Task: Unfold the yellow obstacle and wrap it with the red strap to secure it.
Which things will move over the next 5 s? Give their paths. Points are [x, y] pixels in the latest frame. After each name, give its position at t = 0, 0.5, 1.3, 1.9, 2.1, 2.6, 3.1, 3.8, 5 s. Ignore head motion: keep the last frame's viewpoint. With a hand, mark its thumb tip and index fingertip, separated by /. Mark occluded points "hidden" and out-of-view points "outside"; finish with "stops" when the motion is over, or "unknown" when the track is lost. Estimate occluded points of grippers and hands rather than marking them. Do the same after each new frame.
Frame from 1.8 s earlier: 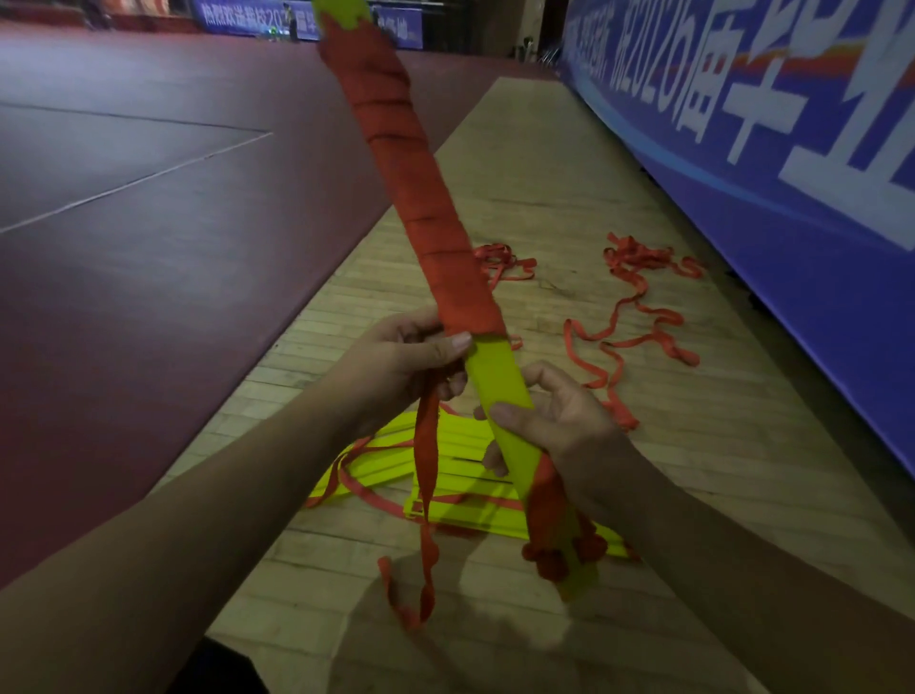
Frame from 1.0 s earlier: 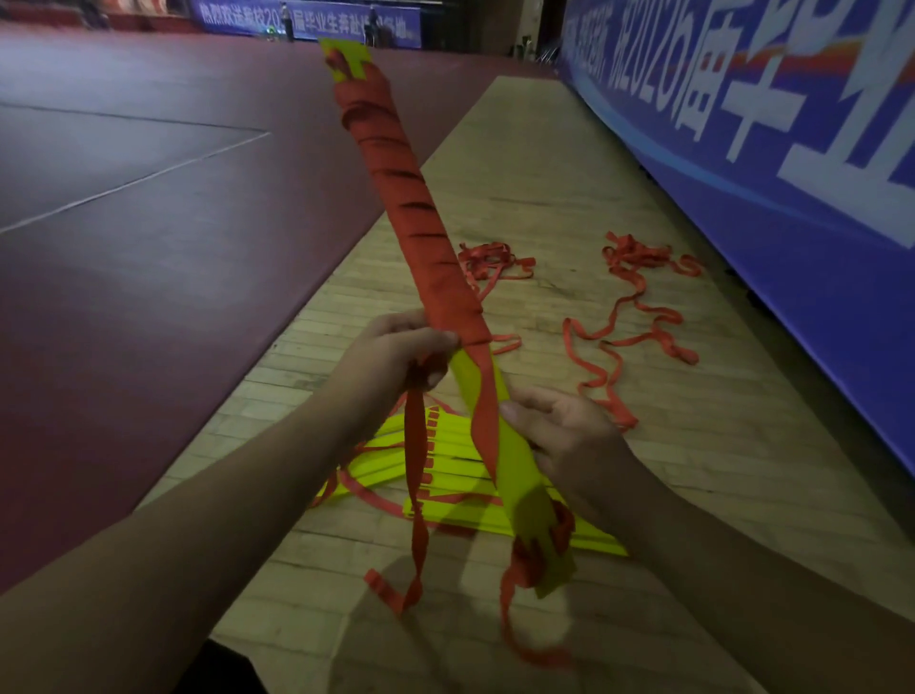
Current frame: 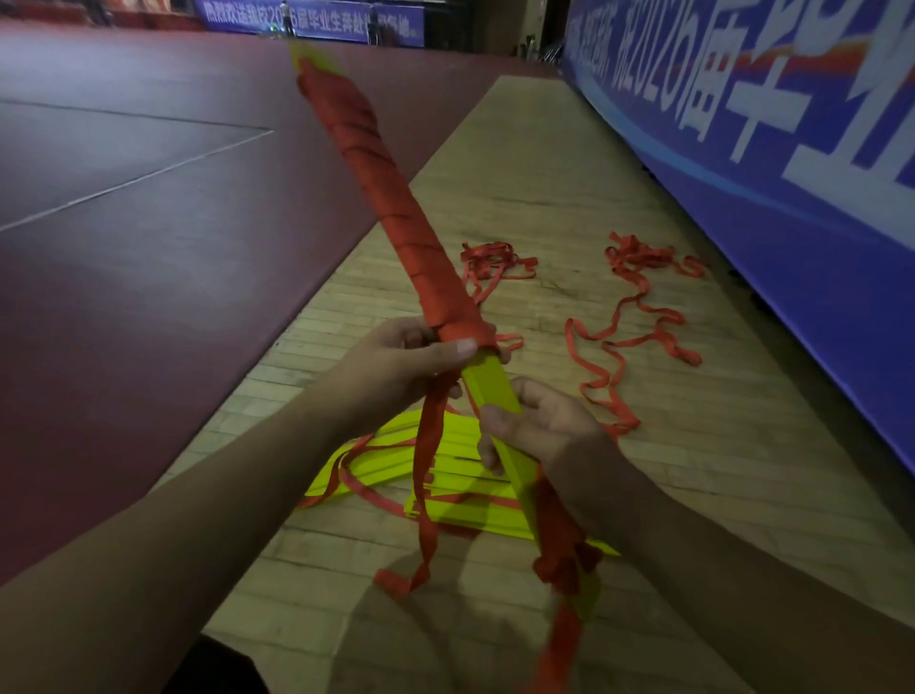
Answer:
yellow slat bundle wrapped in red strap: [450, 308] [472, 284] [458, 284] [510, 299] [505, 317] [463, 294] [478, 289] [477, 281] [452, 291]
left hand: [477, 352]/[496, 347] [506, 325]/[498, 352] [459, 365]/[452, 375] [526, 352]/[505, 375] [527, 360]/[505, 377] [510, 347]/[500, 356] [502, 343]/[484, 348] [498, 352]/[483, 347] [491, 360]/[483, 356]
right hand: [481, 417]/[477, 415] [515, 376]/[509, 403] [503, 399]/[491, 378] [504, 388]/[519, 379] [502, 399]/[522, 387] [510, 395]/[523, 375] [500, 391]/[518, 393] [501, 402]/[519, 400] [490, 408]/[501, 388]

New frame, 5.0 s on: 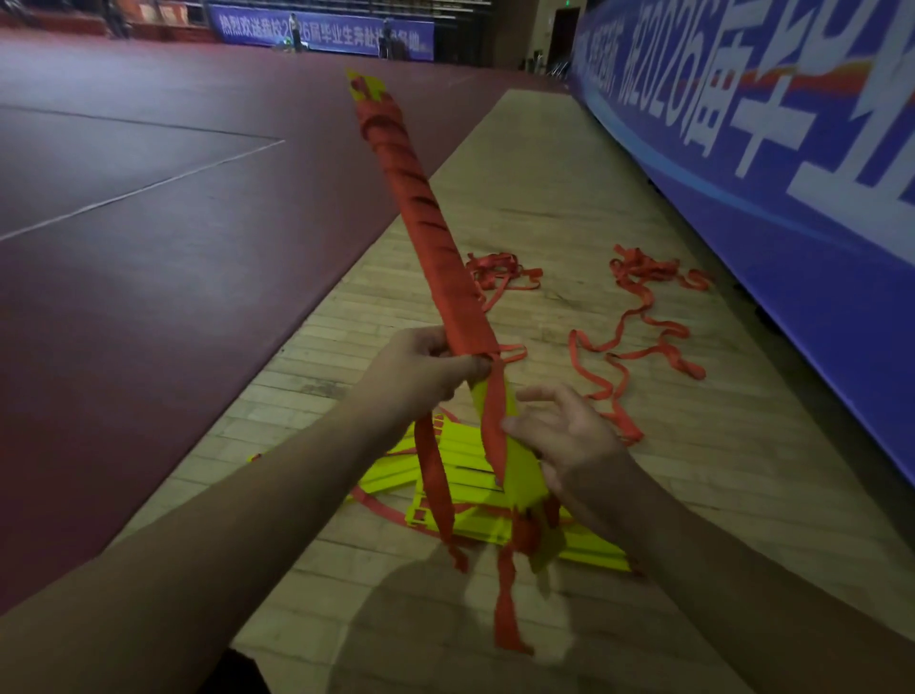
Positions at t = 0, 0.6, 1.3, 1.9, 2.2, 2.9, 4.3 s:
yellow slat bundle wrapped in red strap: [457, 303] [500, 285] [471, 283] [457, 306] [431, 293] [419, 290] [595, 350]
left hand: [494, 371]/[487, 367] [498, 337]/[497, 355] [492, 374]/[501, 365] [495, 341]/[484, 366] [463, 347]/[474, 355] [439, 372]/[433, 367] [546, 473]/[517, 427]
right hand: [493, 418]/[504, 398] [496, 409]/[508, 413] [479, 443]/[486, 426] [483, 432]/[506, 421] [504, 423]/[481, 430] [531, 501]/[520, 474] [548, 389]/[566, 380]

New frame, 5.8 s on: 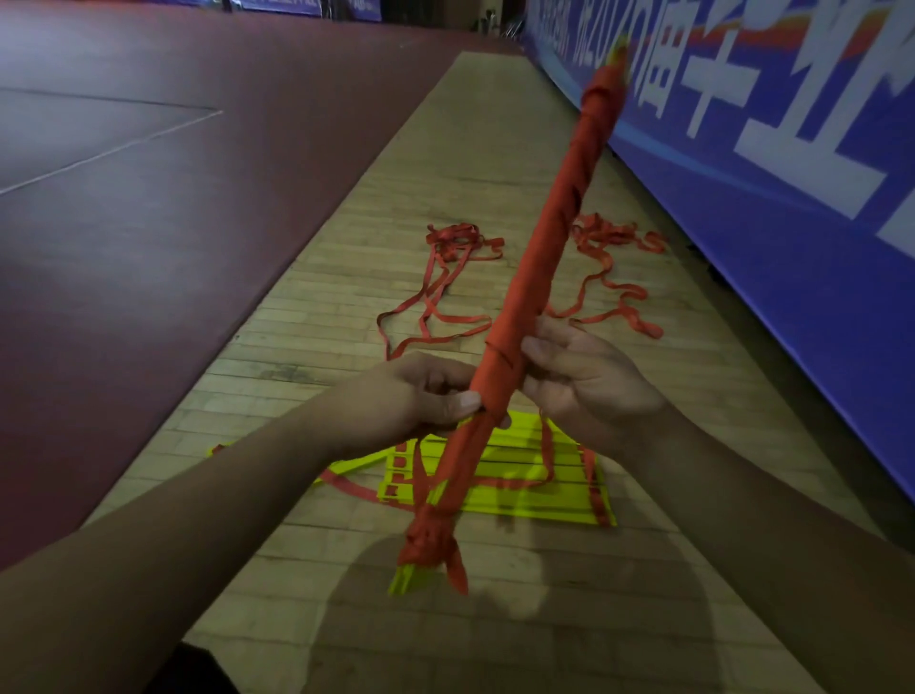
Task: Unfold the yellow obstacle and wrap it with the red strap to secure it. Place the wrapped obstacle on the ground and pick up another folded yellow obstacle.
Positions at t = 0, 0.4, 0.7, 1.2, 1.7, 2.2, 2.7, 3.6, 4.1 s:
yellow slat bundle wrapped in red strap: [518, 318] [525, 314] [526, 321] [538, 328] [548, 327] [617, 292] [678, 350] [674, 561] [671, 555]
left hand: [482, 405]/[499, 417] [502, 417]/[480, 415] [511, 425]/[486, 414] [505, 453]/[479, 450] [546, 450]/[539, 444] [596, 453]/[575, 431] [666, 480]/[668, 472] [653, 579]/[656, 579] [504, 514]/[499, 479]
right hand: [519, 344]/[497, 321] [513, 345]/[527, 335] [512, 330]/[536, 328] [502, 347]/[531, 315] [557, 313]/[558, 296] [587, 334]/[619, 311] [669, 372]/[660, 359] [685, 558]/[682, 548] [566, 498]/[591, 500]

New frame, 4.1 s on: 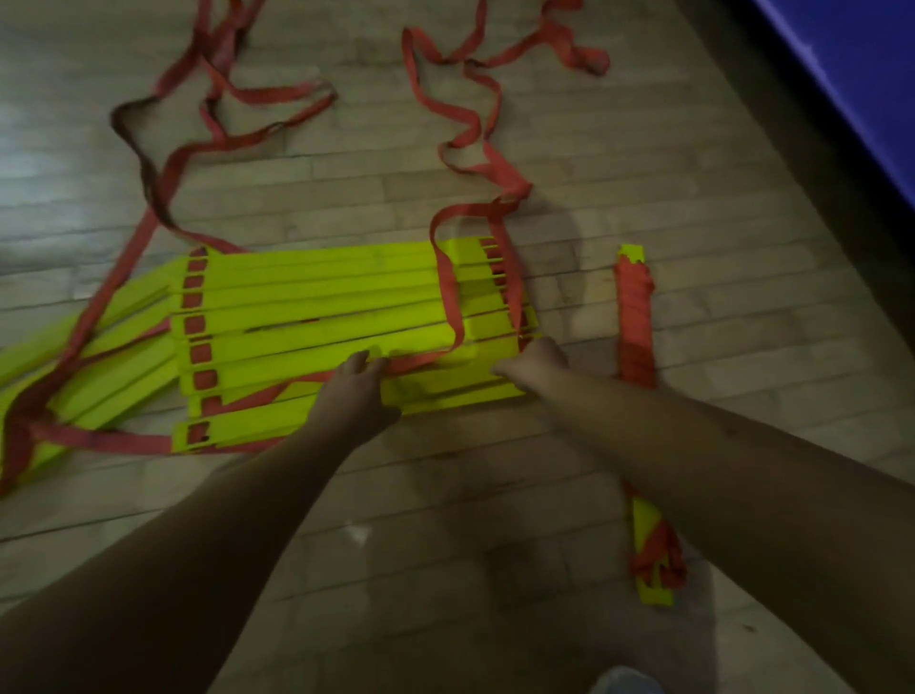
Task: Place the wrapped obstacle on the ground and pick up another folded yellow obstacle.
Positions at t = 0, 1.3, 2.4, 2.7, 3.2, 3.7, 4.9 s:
yellow slat agility ladder with red straps: [355, 332] [342, 340] [367, 409] [371, 401] [377, 398] [383, 398] hidden
left hand: [394, 419]/[380, 364] [275, 465]/[260, 418] [266, 441]/[237, 409] [297, 394]/[290, 386] [201, 359]/[174, 334] [306, 344]/[267, 307] unknown
right hand: [486, 367]/[524, 356] [454, 414]/[454, 360] [463, 405]/[479, 378] [505, 342]/[525, 312] [535, 336]/[542, 347] [505, 308]/[532, 306] unknown

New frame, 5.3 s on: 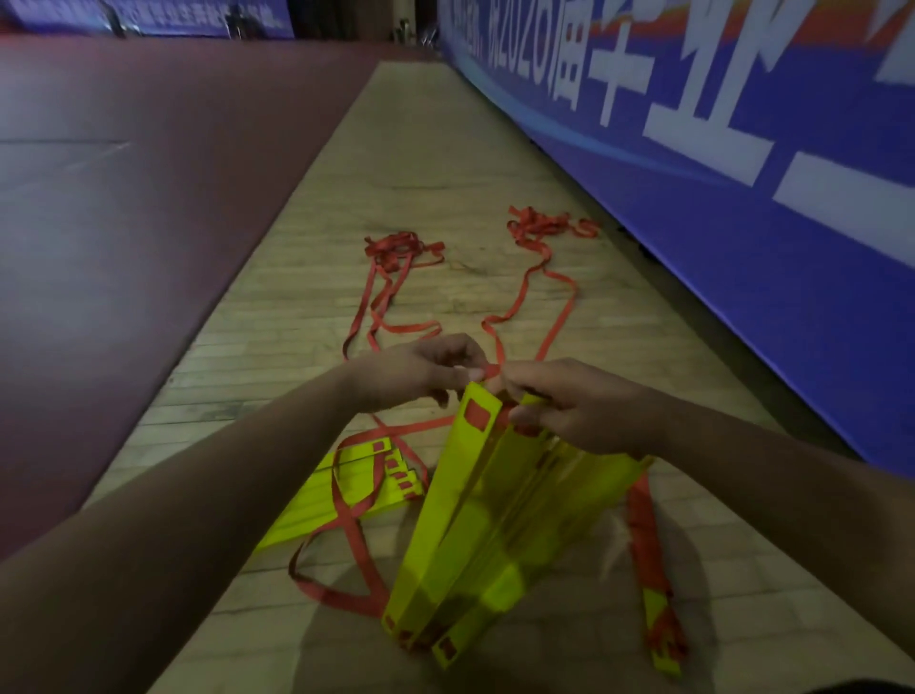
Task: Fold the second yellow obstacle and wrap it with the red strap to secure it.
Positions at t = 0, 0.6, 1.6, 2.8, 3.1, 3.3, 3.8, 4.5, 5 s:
yellow slat agility ladder with red straps: [493, 515] [495, 553] [448, 530] [407, 454] [405, 491] [406, 510] [415, 490] [424, 475] [411, 483]
left hand: [477, 380]/[480, 378] [467, 346]/[475, 338] [350, 461]/[366, 428] [287, 282]/[255, 290] [319, 387]/[283, 392] [318, 439]/[269, 451] [275, 449]/[286, 449] [350, 432]/[329, 417] [342, 419]/[331, 384]
right hand: [509, 413]/[524, 406] [472, 471]/[495, 464] [584, 467]/[586, 458] [586, 287]/[613, 264] [569, 340]/[590, 320] [552, 396]/[589, 389] [546, 382]/[565, 364] [514, 408]/[510, 394] [489, 403]/[487, 416]

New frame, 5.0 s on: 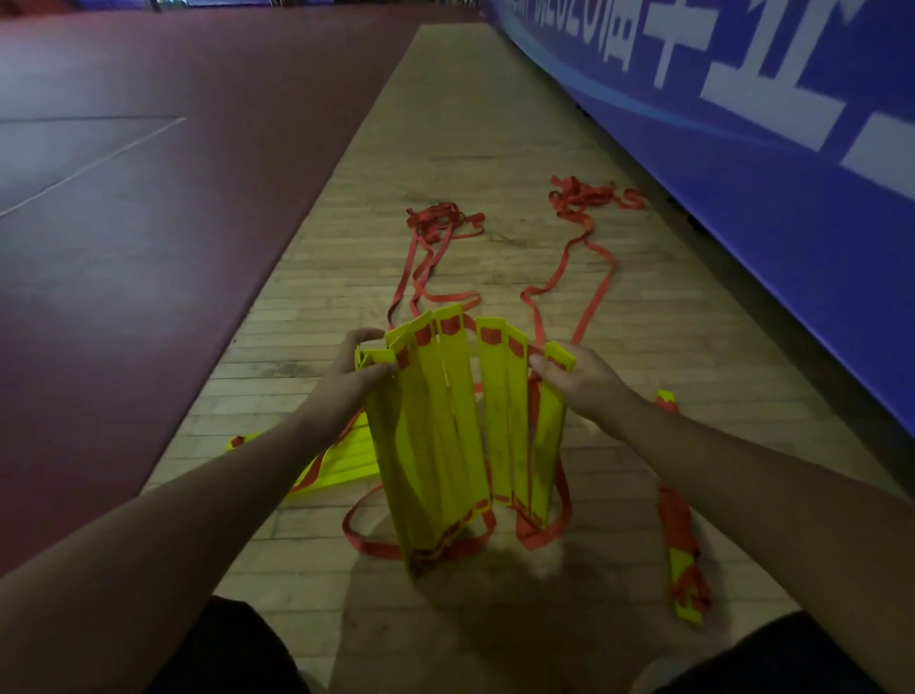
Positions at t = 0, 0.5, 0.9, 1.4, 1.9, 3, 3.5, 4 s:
yellow slat agility ladder with red straps: [460, 426] [458, 429] [465, 432] [466, 423] [471, 427] [450, 445] [449, 449] [442, 439]
left hand: [402, 367]/[392, 337] [414, 367]/[392, 356] [412, 369]/[421, 349] [415, 366]/[379, 358] [404, 366]/[406, 359] [397, 381]/[423, 350] [428, 371]/[415, 375] [409, 363]/[428, 351]
right hand: [532, 359]/[530, 371] [507, 383]/[522, 375] [548, 336]/[542, 357] [542, 333]/[530, 346] [572, 320]/[560, 334] [480, 380]/[493, 384] [456, 396]/[454, 381] [460, 366]/[459, 359]

